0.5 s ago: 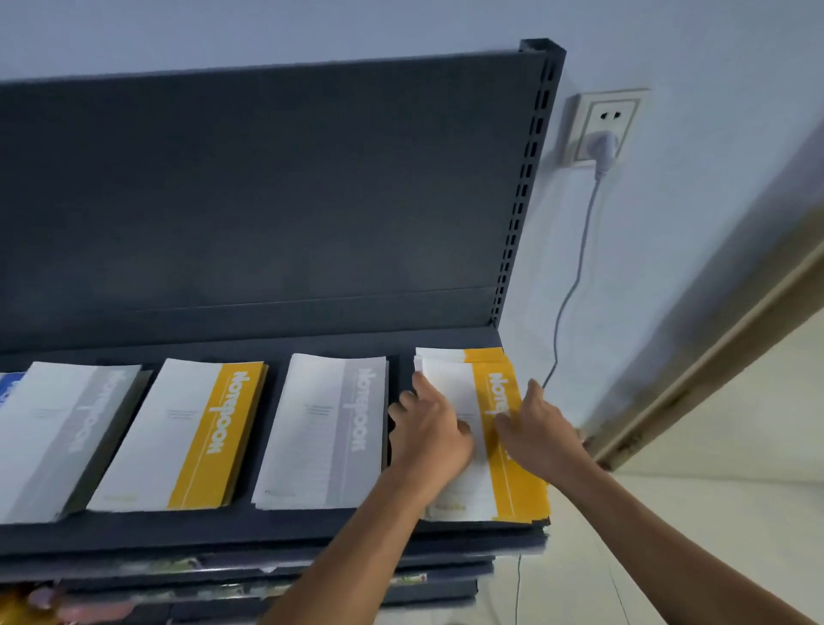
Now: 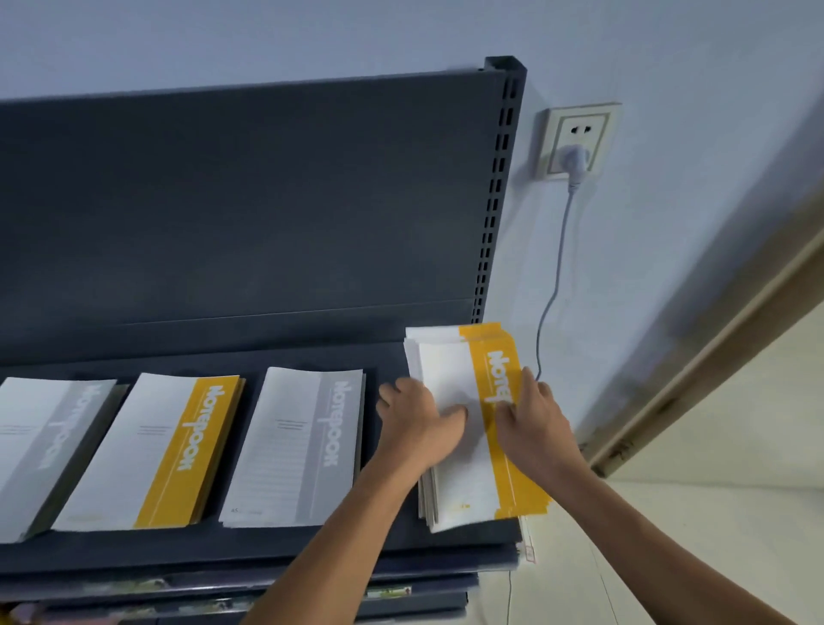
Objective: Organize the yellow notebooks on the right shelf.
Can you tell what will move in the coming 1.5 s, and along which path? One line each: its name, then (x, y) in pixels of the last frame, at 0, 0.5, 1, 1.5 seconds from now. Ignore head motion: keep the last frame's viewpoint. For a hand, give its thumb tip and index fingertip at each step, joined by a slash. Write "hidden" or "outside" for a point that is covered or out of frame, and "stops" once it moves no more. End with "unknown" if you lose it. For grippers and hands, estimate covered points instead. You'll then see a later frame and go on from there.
stack of yellow and white notebooks: (474, 423) (453, 383) (444, 379) (446, 381)
left hand: (459, 408)/(422, 393) (421, 385)/(400, 326) (410, 404)/(391, 345) (424, 380)/(391, 344)
right hand: (507, 402)/(511, 383) (475, 385)/(503, 341) (469, 402)/(494, 354) (463, 384)/(496, 348)

